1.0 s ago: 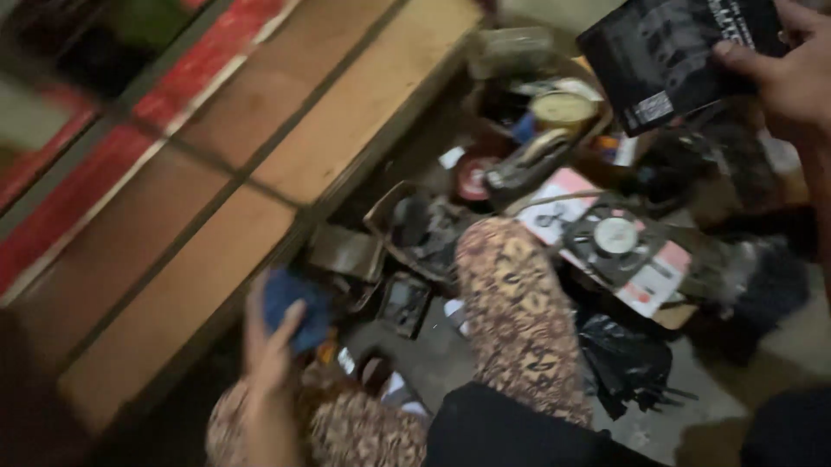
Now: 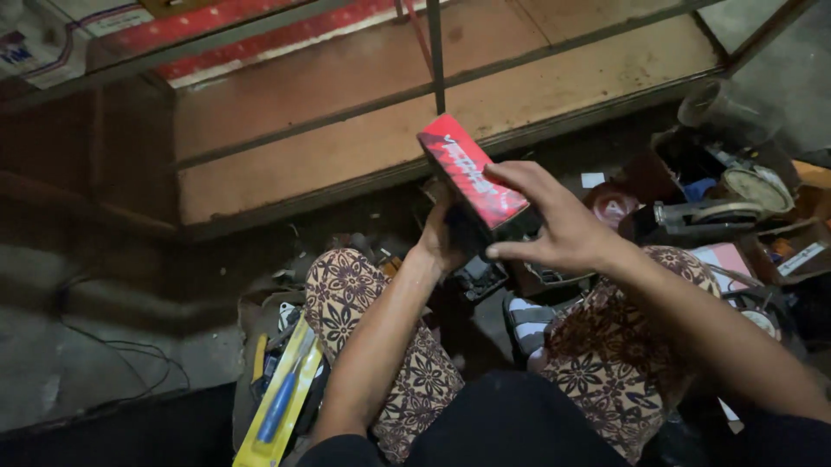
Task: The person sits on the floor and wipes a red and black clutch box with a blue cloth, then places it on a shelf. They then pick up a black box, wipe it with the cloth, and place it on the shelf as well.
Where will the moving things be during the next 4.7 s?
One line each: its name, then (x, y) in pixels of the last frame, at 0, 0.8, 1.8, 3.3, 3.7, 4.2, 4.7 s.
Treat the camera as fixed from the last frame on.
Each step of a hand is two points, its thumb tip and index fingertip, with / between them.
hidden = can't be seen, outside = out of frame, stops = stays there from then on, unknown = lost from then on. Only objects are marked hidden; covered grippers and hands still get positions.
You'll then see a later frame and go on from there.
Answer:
blue cloth: hidden (504, 218) (512, 292) (456, 162) (433, 161) (446, 151) (421, 220)
red and black clutch box: (478, 182) (442, 193) (479, 207) (442, 198) (454, 223) (458, 220) (431, 197)
left hand: (435, 184)/(493, 179) (465, 190)/(475, 171) (435, 235)/(458, 174) (387, 189)/(431, 160) (402, 190)/(447, 170) (400, 192)/(441, 172) (368, 191)/(416, 178)
right hand: (495, 249)/(492, 167) (479, 243)/(506, 170) (506, 236)/(472, 242) (446, 179)/(450, 133) (419, 175)/(421, 135) (426, 173)/(434, 133) (415, 263)/(404, 215)

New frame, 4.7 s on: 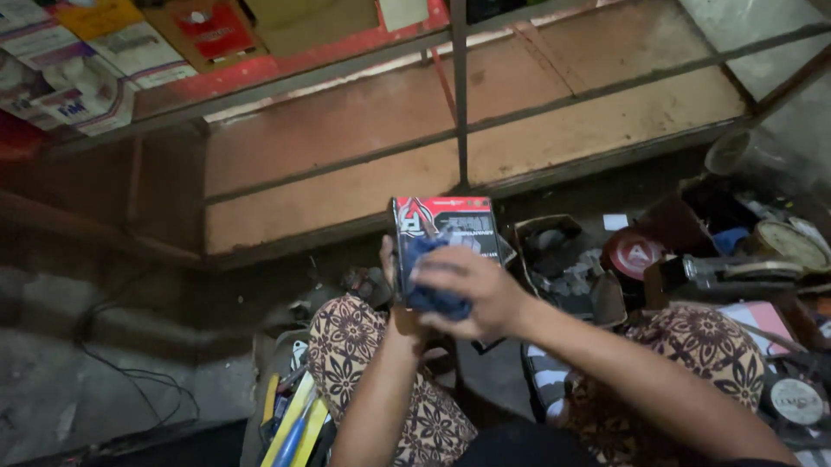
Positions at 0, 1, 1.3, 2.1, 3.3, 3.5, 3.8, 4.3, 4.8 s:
blue cloth: (435, 276) (457, 253) (446, 258) (482, 226) (462, 257) (499, 208) (467, 252) (488, 224) (450, 267)
red and black clutch box: (445, 246) (445, 262) (478, 276) (468, 274) (431, 254) (462, 268) (424, 247) (446, 249) (418, 247)
left hand: (385, 239)/(431, 227) (395, 241)/(442, 220) (401, 246)/(445, 239) (421, 249)/(469, 241) (390, 245)/(435, 222) (384, 244)/(425, 213) (379, 246)/(420, 212) (400, 247)/(430, 209) (379, 247)/(397, 211)
right hand: (428, 318)/(419, 272) (455, 266)/(447, 227) (437, 283)/(426, 250) (474, 226)/(476, 203) (461, 277)/(453, 257) (489, 211)/(489, 187) (461, 268)/(458, 245) (477, 221)/(483, 203) (446, 282)/(448, 259)

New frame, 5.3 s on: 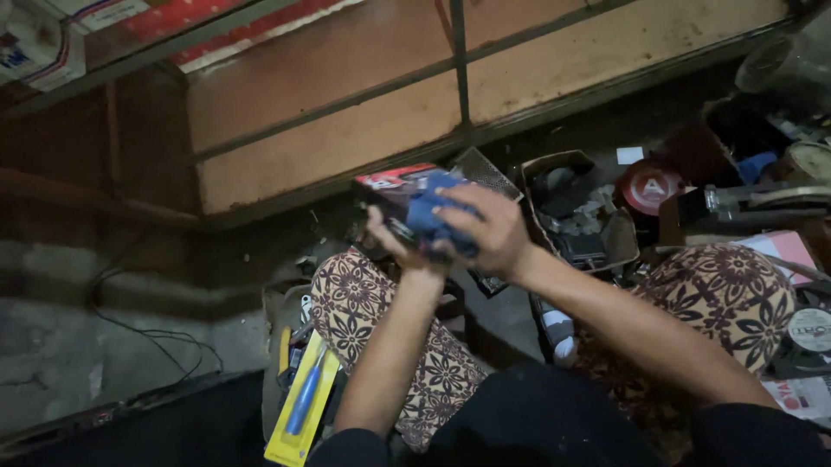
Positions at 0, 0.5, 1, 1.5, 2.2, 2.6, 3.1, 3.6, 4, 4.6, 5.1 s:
blue cloth: (441, 215) (469, 187) (447, 201) (488, 183) (486, 180) (512, 160) (550, 139) (536, 194) (542, 146) (547, 123) (537, 118)
red and black clutch box: (405, 204) (401, 204) (388, 208) (415, 195) (434, 179) (452, 190) (491, 218) (477, 235) (462, 176) (455, 135) (454, 136)
left hand: (374, 224)/(396, 182) (352, 217)/(385, 167) (372, 217)/(415, 182) (363, 197)/(412, 164) (404, 186)/(398, 165) (425, 195)/(418, 171) (451, 213)/(443, 179) (446, 216)/(436, 185) (380, 190)/(405, 167) (448, 186)/(427, 166) (451, 184)/(427, 172)
right hand: (432, 242)/(439, 211) (461, 191)/(468, 172) (453, 226)/(452, 208) (483, 162)/(469, 142) (483, 185)/(509, 126) (520, 152)/(529, 119) (565, 114)/(558, 96) (524, 219)/(511, 173) (523, 167)/(518, 127) (528, 125)/(528, 97) (520, 118)/(515, 98)

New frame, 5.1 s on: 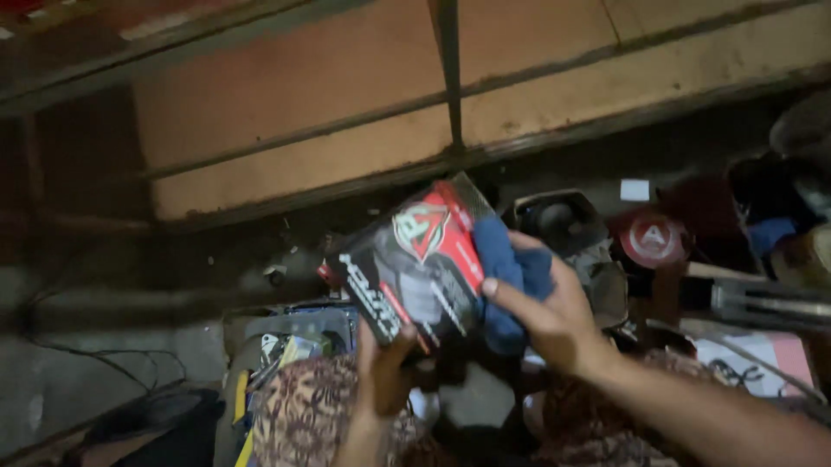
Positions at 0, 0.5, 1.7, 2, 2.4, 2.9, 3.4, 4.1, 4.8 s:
blue cloth: (512, 279) (496, 264) (488, 322) (497, 296) (499, 308) (501, 338) (495, 355) (501, 346) (512, 336)
red and black clutch box: (418, 270) (412, 287) (399, 322) (424, 344) (432, 361) (402, 371) (389, 354) (416, 350) (429, 341)
left hand: (410, 324)/(390, 286) (402, 335)/(383, 293) (395, 371)/(362, 312) (397, 386)/(362, 318) (382, 374)/(375, 315) outside/(283, 361) (275, 429)/(350, 318) (343, 359)/(386, 321) (371, 330)/(393, 309)
right hand: (490, 284)/(492, 239) (477, 271)/(479, 227) (488, 310)/(482, 315) (495, 288)/(490, 303) (490, 315)/(488, 286) (485, 323)/(469, 309) (479, 346)/(470, 328) (495, 330)/(487, 328) (502, 326)/(493, 315)

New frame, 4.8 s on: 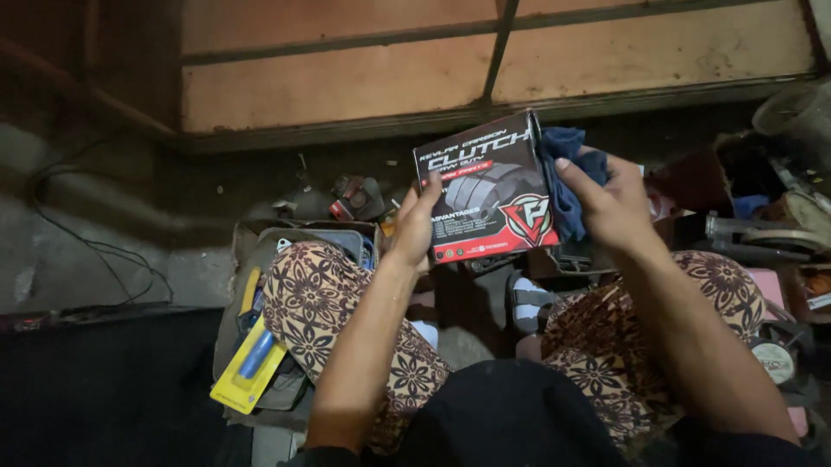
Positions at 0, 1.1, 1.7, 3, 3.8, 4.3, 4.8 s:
blue cloth: (571, 175) (571, 171) (536, 202) (533, 216) (522, 226) (559, 193) (573, 187)
red and black clutch box: (487, 188) (486, 205) (452, 181) (489, 281) (447, 210) (477, 203) (485, 221)
left hand: (433, 176)/(450, 170) (430, 181)/(445, 172) (402, 171)/(413, 158) (455, 234)/(457, 181) (402, 223)/(413, 160) (439, 201)/(435, 177) (441, 212)/(445, 196)
right hand: (566, 163)/(556, 159) (554, 177)/(560, 149) (524, 197)/(525, 173) (518, 248)/(501, 196) (510, 205)/(492, 179) (538, 190)/(549, 157) (550, 198)/(563, 155)

